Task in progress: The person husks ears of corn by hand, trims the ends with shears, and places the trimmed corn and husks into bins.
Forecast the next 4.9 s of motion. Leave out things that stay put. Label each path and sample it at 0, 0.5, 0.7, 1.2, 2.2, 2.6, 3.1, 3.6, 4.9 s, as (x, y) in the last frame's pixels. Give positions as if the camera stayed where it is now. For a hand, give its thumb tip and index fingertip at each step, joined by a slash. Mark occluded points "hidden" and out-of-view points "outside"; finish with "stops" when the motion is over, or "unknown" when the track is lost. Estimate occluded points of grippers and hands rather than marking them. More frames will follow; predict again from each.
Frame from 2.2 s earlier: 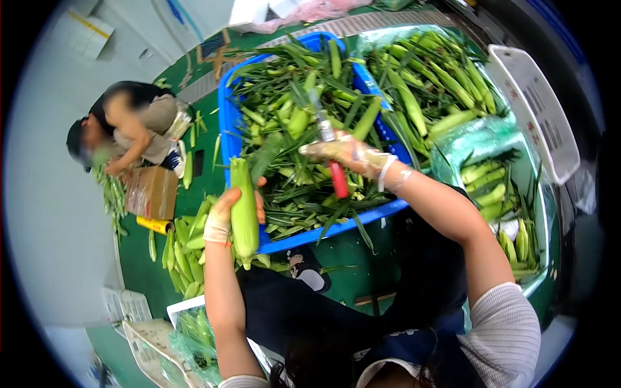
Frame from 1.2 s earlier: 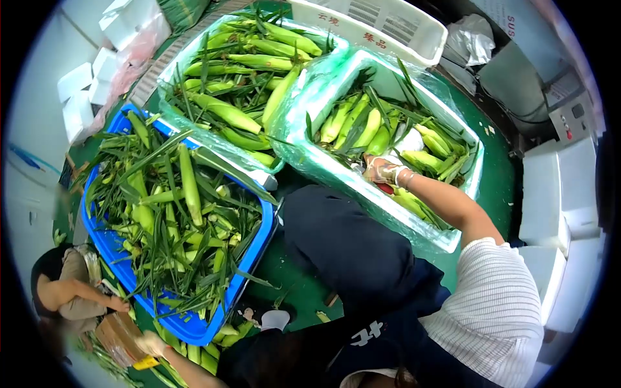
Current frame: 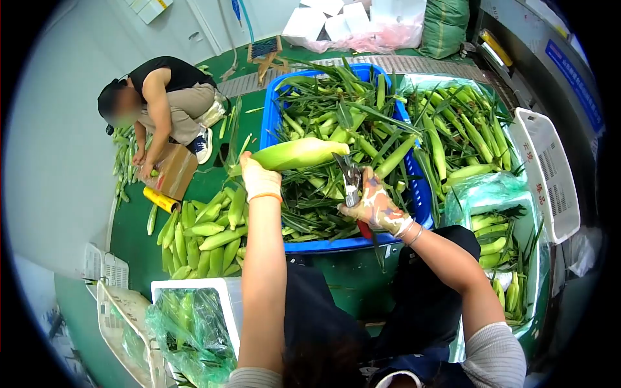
red-handled pruning shears: (352, 192) (368, 173) (350, 176) (344, 205) (364, 167) (506, 196) (504, 235) (525, 234) (378, 167)
ear of corn: (294, 154) (281, 160) (303, 173) (301, 172) (273, 204) hidden hidden hidden hidden
ear of corn: hidden hidden hidden hidden hidden hidden (478, 252) (498, 237) (318, 186)
left hand: (245, 149)/(260, 149) (239, 149)/(248, 149) (274, 132)/(280, 138) (313, 180)/(301, 167) (287, 193)/(280, 160) (210, 195)/(201, 187) (231, 175)/(223, 165) (302, 166)/(303, 159) (326, 203)/(324, 177)
right hand: (342, 209)/(358, 174) (349, 184)/(358, 182) (336, 195)/(343, 181) (338, 225)/(347, 197) (351, 172)/(354, 183) (496, 202)/(494, 200) (499, 238)/(501, 244) (517, 228)/(524, 227) (370, 184)/(370, 178)

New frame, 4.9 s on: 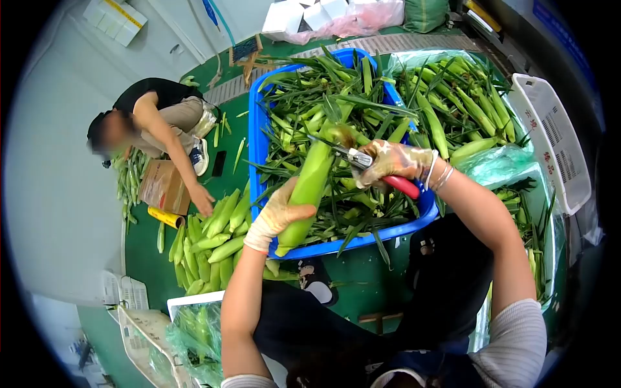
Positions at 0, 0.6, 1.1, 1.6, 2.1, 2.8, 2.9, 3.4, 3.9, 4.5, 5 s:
red-handled pruning shears: (366, 163) (342, 164) (311, 205) (350, 185) (522, 228) (515, 233) (517, 227) (361, 166) (333, 193) (347, 182) (350, 199)
ear of corn: (309, 189) (283, 189) (247, 175) (237, 181) hidden hidden hidden hidden hidden hidden hidden
ear of corn: hidden hidden hidden hidden (505, 237) (514, 220) (518, 198) (296, 167) (271, 168) (288, 192) (287, 230)
left hand: (316, 209)/(312, 180) (285, 192)/(282, 169) (220, 173)/(229, 169) (221, 175)/(228, 171) (197, 218)/(192, 216) (276, 186)/(276, 179) (312, 192)/(313, 185) (251, 148)/(264, 148) (220, 171)/(232, 170) (258, 149)/(272, 154) (315, 204)/(313, 203)
right hand: (359, 183)/(359, 176) (327, 183)/(338, 188) (301, 226)/(320, 185) (333, 197)/(341, 203) (516, 232)/(520, 231) (505, 230)/(507, 235) (504, 229)/(515, 224) (359, 182)/(377, 154) (318, 209)/(328, 194) (337, 205)/(352, 179) (342, 223)/(335, 197)

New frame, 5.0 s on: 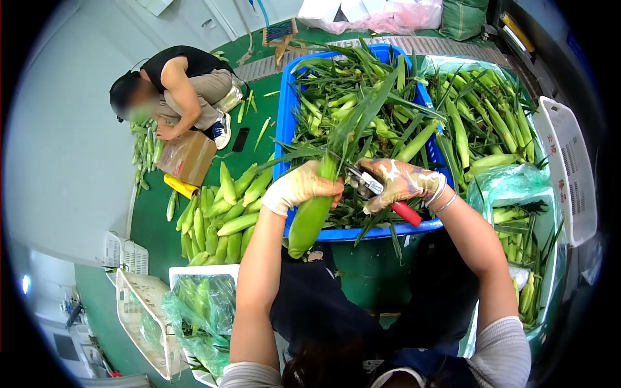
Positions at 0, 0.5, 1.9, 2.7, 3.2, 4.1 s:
red-handled pruning shears: (376, 187) (373, 198) (534, 195) (541, 270) (490, 146) (370, 193)
ear of corn: hidden hidden hidden (520, 295) (389, 136) (296, 143)
left hand: (343, 187)/(340, 186) (320, 205)/(330, 188) (220, 191)/(225, 192) (306, 165)/(309, 168) (367, 139)/(391, 141) (266, 124)/(283, 123)
right hand: (366, 209)/(362, 183) (368, 223)/(360, 211) (524, 197)/(533, 200) (537, 274)/(543, 269) (461, 152)/(473, 135) (358, 205)/(365, 201)

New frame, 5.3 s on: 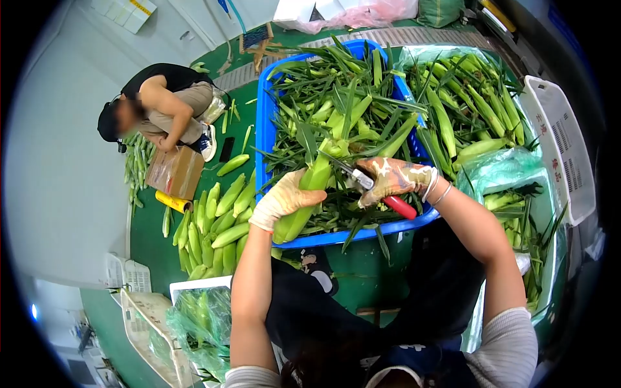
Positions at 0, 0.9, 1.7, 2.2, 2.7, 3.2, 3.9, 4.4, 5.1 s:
red-handled pruning shears: (369, 183) (357, 145) (550, 233) (516, 268) (586, 174) (385, 178) (350, 196) (368, 169) (343, 200)
ear of corn: (306, 194) (331, 154) (350, 170) hidden hidden hidden hidden hidden hidden
ear of corn: hidden hidden hidden hidden (544, 136) (294, 137) (279, 155) (268, 165) (297, 172)
left hand: (325, 195)/(322, 174) (296, 125)/(305, 132) (270, 147)/(278, 142) (218, 193)/(217, 191) (425, 216)/(426, 207) (237, 136)/(251, 134) (222, 141)/(231, 141) (217, 139)/(235, 142) (313, 177)/(304, 162)
right hand: (361, 204)/(359, 184) (340, 153)/(340, 147) (545, 226)/(546, 228) (514, 277)/(522, 273) (565, 143)/(577, 145) (366, 180)/(377, 163) (338, 206)/(345, 209) (354, 189)/(363, 175) (333, 222)/(349, 192)

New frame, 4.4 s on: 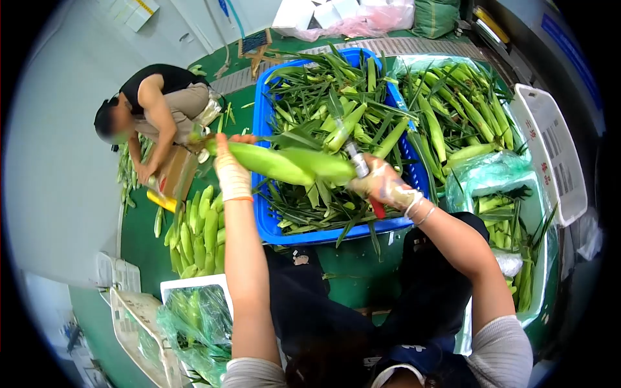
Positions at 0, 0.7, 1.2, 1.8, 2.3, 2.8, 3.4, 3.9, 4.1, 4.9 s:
red-handled pruning shears: (361, 167) (337, 196) (350, 194) (341, 173) (524, 259) (528, 276) (449, 162) (340, 139) (339, 162) (339, 167)
ear of corn: (266, 162) (294, 168) (298, 203) (275, 214) hidden hidden hidden hidden hidden hidden
ear of corn: hidden hidden hidden hidden hidden (527, 295) (417, 148) (276, 167) (258, 155) (292, 148)
left hand: (217, 134)/(234, 139) (309, 173)/(301, 160) (308, 210)/(300, 185) (266, 224)/(287, 207) (242, 198)/(241, 197) (259, 204)/(254, 196) (393, 152)/(390, 142) (229, 142)/(238, 142) (210, 157)/(224, 156) (239, 157)/(249, 161)
right hand: (348, 185)/(356, 173) (328, 216)/(343, 189) (342, 207)/(347, 205) (341, 191)/(337, 197) (517, 266)/(524, 263) (529, 279)/(533, 279) (448, 181)/(463, 157) (332, 152)/(345, 142) (336, 181)/(347, 151) (335, 174)/(346, 154)

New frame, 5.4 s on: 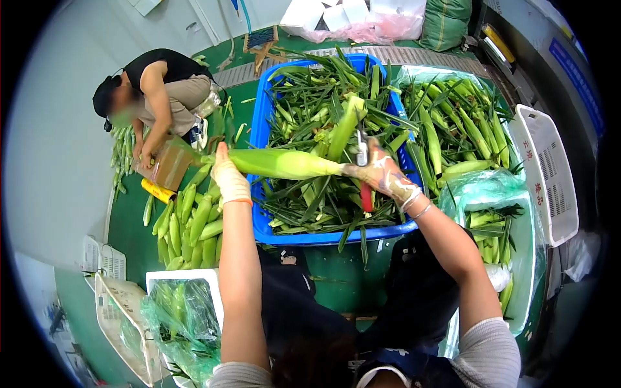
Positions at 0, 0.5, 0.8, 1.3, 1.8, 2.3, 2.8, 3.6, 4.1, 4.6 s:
red-handled pruning shears: (363, 163) (382, 136) (329, 177) (340, 190) (349, 184) (411, 163) (517, 288) (546, 275) (572, 258) hidden
ear of corn: (279, 163) (239, 159) (277, 171) (280, 181) (267, 194) (224, 179) hidden hidden hidden hidden
frozen plastic bottle: (497, 277) (497, 277) (497, 277) (497, 277) (497, 277) (497, 277) (497, 277) (492, 277) (509, 290) (192, 365)
left hand: (222, 141)/(227, 149) (199, 160)/(207, 162) (235, 133)/(251, 142) (296, 179)/(288, 163) (279, 202)/(287, 177) (218, 196)/(226, 197) (241, 193)/(239, 195) (259, 215)/(254, 217) (336, 264)/(336, 260) (314, 297)/(324, 272)
right hand: (345, 171)/(361, 154) (357, 148)/(366, 143) (316, 192)/(326, 176) (330, 208)/(342, 180) (338, 204)/(338, 201) (403, 169)/(391, 183) (512, 285)/(513, 291) (508, 265)/(515, 260) (566, 248)/(573, 239) unknown

